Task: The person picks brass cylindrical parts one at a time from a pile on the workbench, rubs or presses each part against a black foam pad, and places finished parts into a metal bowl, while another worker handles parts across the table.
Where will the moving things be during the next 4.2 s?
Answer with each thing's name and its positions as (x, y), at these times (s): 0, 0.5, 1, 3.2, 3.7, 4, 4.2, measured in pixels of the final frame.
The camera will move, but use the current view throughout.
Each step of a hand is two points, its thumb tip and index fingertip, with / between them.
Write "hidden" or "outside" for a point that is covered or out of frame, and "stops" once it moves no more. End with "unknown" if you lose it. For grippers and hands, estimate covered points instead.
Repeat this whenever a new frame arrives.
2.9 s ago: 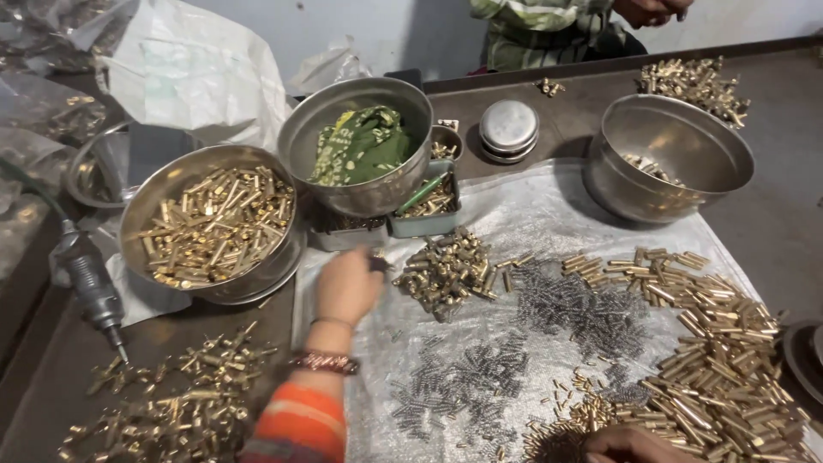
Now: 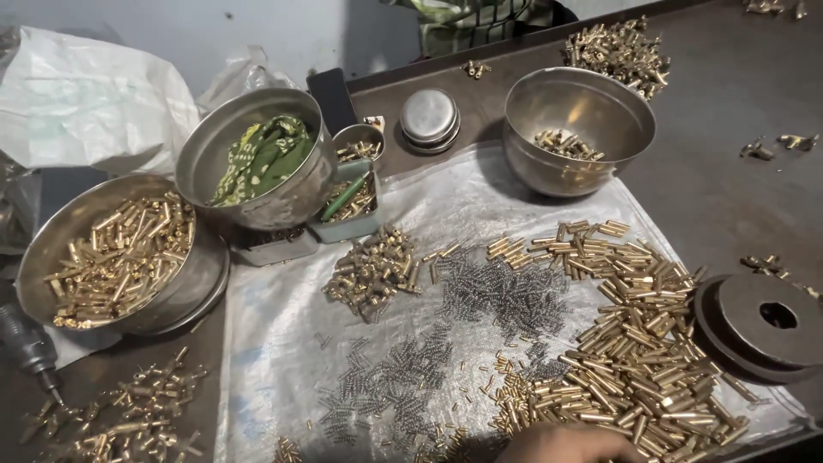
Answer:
bunch of brass tubes: hidden hidden hidden (393, 450) (323, 419) (267, 394) (267, 394)

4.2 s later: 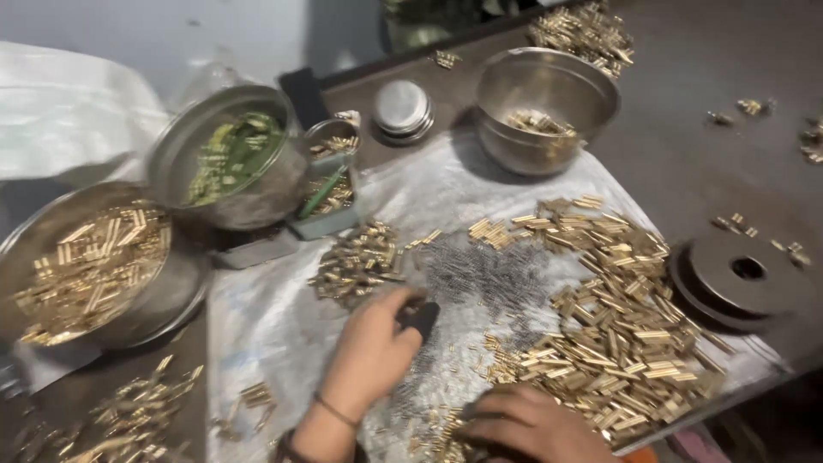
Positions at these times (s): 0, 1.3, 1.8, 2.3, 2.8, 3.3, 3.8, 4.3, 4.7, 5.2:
small brass fitting: hidden (459, 404) (444, 414) (446, 408) (453, 413) (438, 402) (424, 391) (423, 395) (433, 413) hidden
left hand: (406, 332)/(414, 294) (471, 425)/(473, 402) (466, 440)/(477, 405) (475, 415)/(480, 390) (473, 431)/(479, 402) (470, 415)/(482, 428) (416, 367)/(436, 382) (414, 350)/(432, 386) (432, 368)/(444, 402) (362, 327)/(375, 306)
right hand: (488, 450)/(477, 422) (490, 367)/(497, 351) (455, 425)/(464, 414) (550, 299)/(565, 287) (479, 400)/(468, 393) (468, 426)/(481, 409) (452, 368)/(450, 350) (446, 400)/(443, 383) (449, 414)/(449, 396) (555, 406)/(558, 391)

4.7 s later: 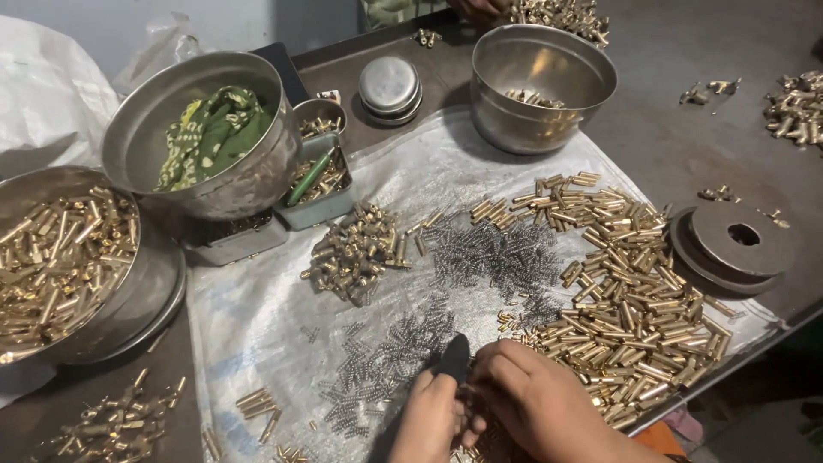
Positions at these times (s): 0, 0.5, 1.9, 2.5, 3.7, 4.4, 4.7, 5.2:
small brass fitting: hidden hidden (477, 374) (478, 354) hidden (490, 362) (484, 357) (492, 364)
left hand: (457, 350)/(470, 385) (383, 313)/(394, 291) (486, 396)/(494, 368) (501, 377)/(509, 340) (529, 387)/(539, 397) (485, 348)/(510, 367) (479, 334)/(502, 355) (484, 341)/(505, 365)
right hand: (484, 395)/(483, 376) (587, 380)/(587, 364) (531, 342)/(536, 325) (554, 335)/(555, 322) (544, 394)/(537, 378) (515, 331)/(507, 311) (524, 319)/(519, 300) (546, 314)/(544, 296)

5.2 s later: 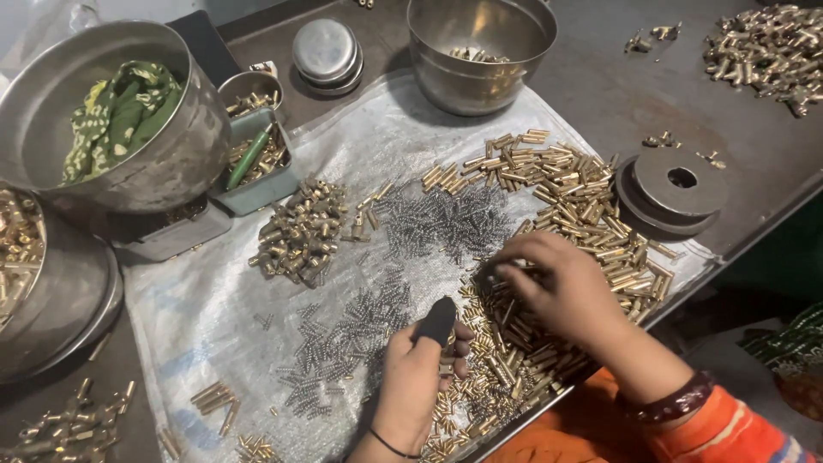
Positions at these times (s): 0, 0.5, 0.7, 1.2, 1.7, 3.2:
small brass fitting: (451, 338) (440, 332) (430, 330) (433, 333) (439, 342) (437, 335)
left hand: (441, 316)/(464, 337) (431, 312)/(457, 327) (416, 304)/(447, 323) (416, 302)/(439, 328) (422, 317)/(441, 333) (421, 306)/(439, 330)
right hand: (500, 281)/(497, 263) (475, 300)/(464, 283) (461, 308)/(453, 293) (476, 343)/(455, 317) (456, 357)/(457, 335) (459, 348)/(453, 324)

